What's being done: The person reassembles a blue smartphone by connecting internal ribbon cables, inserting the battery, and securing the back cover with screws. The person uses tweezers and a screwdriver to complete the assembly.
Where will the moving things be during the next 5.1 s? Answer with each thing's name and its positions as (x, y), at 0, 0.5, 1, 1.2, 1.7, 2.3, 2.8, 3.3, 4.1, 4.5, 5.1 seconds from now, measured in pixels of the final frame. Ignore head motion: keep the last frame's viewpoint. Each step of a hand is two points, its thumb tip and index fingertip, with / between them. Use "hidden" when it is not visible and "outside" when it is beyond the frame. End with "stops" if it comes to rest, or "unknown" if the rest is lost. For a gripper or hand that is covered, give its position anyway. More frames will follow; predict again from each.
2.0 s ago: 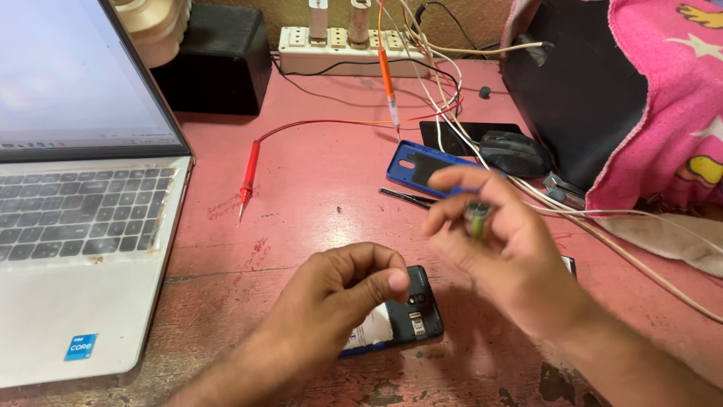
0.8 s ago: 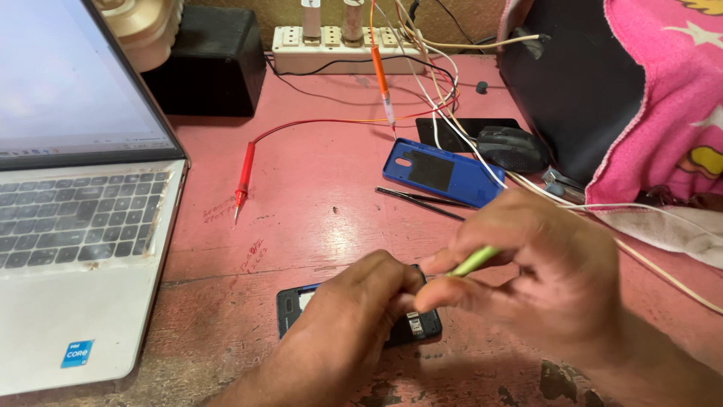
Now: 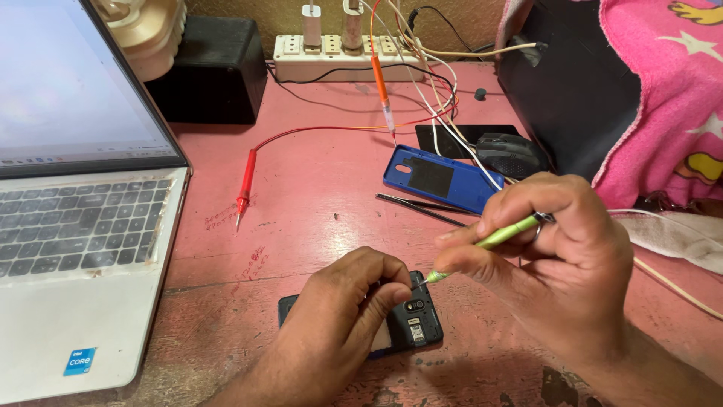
blue smartphone: (364, 318) (359, 323) (361, 320) (361, 320) (367, 319) (367, 315) (369, 303) (325, 256) (384, 302) (394, 309) (408, 317)
green screwdriver: (488, 242) (466, 251) (455, 244) (458, 254) (455, 257) (451, 254) (479, 226) (460, 213) hidden hidden hidden
small white SIM card: hidden hidden hidden hidden hidden hidden hidden hidden (428, 237) (424, 242) (444, 256)
left hand: (406, 290)/(399, 288) (394, 305)/(415, 286) (401, 336)/(429, 275) (392, 337)/(421, 285) (407, 363)/(382, 249) (394, 358)/(372, 269) (399, 332)/(340, 267) (319, 235)/(317, 213) (383, 289)/(385, 245) (395, 301)/(389, 245) (410, 315)/(421, 257)
right hand: (448, 253)/(494, 207) (435, 278)/(457, 228) (433, 273)/(445, 232) (427, 282)/(449, 237) (436, 290)/(420, 200) (425, 275)/(398, 185) (458, 227)/(473, 164) (463, 224)/(465, 203) (437, 251)/(438, 245) (438, 246)/(431, 238) (456, 256)/(449, 227)

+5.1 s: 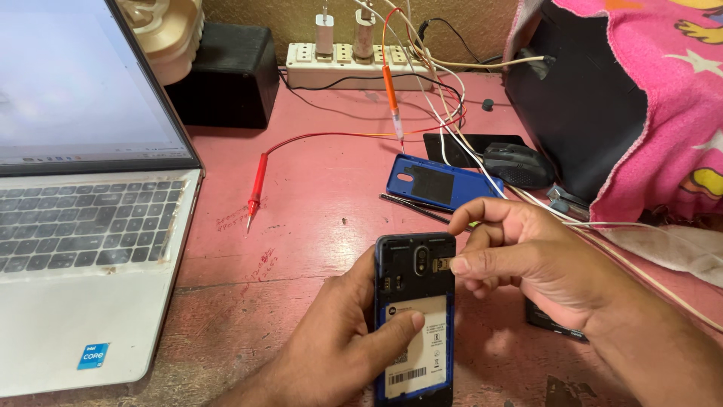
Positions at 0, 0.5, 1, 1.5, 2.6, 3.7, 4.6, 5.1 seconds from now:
blue smartphone: (415, 321) (411, 325) (408, 325) (378, 304) (360, 283) (356, 285) (360, 290) (344, 274)
black phone battery: (554, 320) (554, 320) (554, 320) (552, 298) (429, 228) (357, 301) (355, 321) (357, 288)
small white SIM card: (451, 263) (449, 272) (434, 265) (407, 241) hidden hidden hidden hidden
left hand: (417, 319)/(429, 263) (411, 319)/(417, 267) (407, 307)/(405, 261) (377, 291)/(378, 233) (297, 222)/(395, 246) (315, 230)/(349, 191) (344, 277)/(368, 206) (333, 274)/(349, 213)
right hand: (463, 263)/(457, 235) (459, 269)/(433, 242) (453, 270)/(430, 229) (548, 327)/(527, 240) (454, 236)/(430, 210) (371, 353)/(365, 288) (363, 365)/(365, 302) (371, 362)/(388, 239)

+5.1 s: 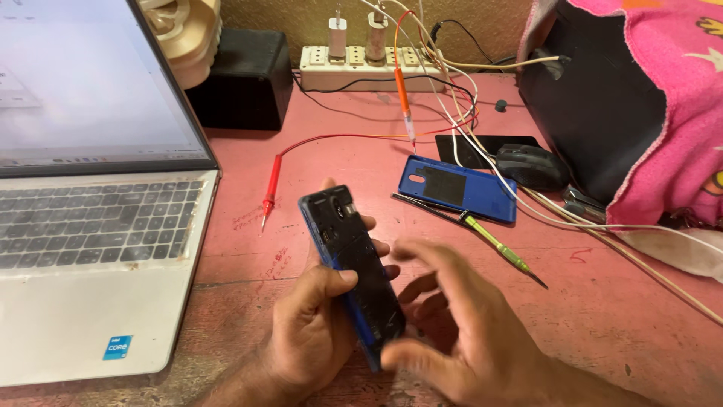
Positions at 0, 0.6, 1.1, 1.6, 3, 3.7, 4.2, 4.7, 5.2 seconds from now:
blue smartphone: (355, 275) (391, 257) (409, 277) (410, 279) (410, 279) (411, 279) (411, 279) (373, 293) (349, 280)
left hand: (344, 275)/(360, 214) (410, 290)/(334, 179) (416, 302)/(363, 181) (420, 304)/(364, 182) (421, 304)/(365, 181) (421, 304)/(365, 181) (423, 305)/(366, 181) (416, 321)/(367, 205) (391, 261)/(363, 232)
right hand: (383, 363)/(398, 239) (432, 279)/(403, 249) (458, 263)/(437, 257) (457, 274)/(436, 267) (458, 274)/(441, 270) (457, 274)/(439, 271) (458, 274)/(439, 269) (452, 274)/(431, 235) (481, 233)/(499, 226)

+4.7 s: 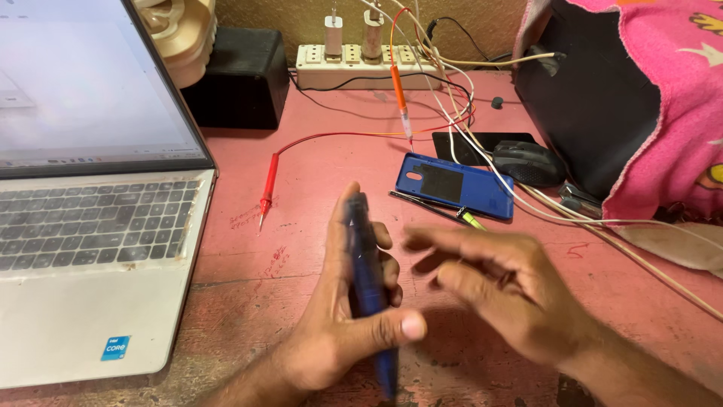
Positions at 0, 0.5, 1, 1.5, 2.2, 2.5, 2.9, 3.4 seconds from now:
blue smartphone: (371, 292) (347, 279) (351, 285) (345, 280) (391, 202) (378, 232) (389, 237) (396, 244)
blue phone back cover: (454, 185) (458, 193) (380, 246) (341, 277) (398, 167) (406, 213) (419, 220) (403, 229)
left hand: (413, 318)/(364, 204) (388, 260)/(360, 230) (395, 292)/(361, 201) (366, 254)/(305, 186) (325, 204)/(334, 185) (328, 201)/(338, 181) (337, 205)/(359, 193) (367, 243)/(379, 220)
right hand: (448, 272)/(428, 233) (477, 231)/(496, 225) (434, 242)/(416, 226) (372, 390)/(372, 271) (454, 234)/(439, 231) (415, 305)/(409, 275) (413, 299)/(411, 238) (427, 264)/(437, 240)

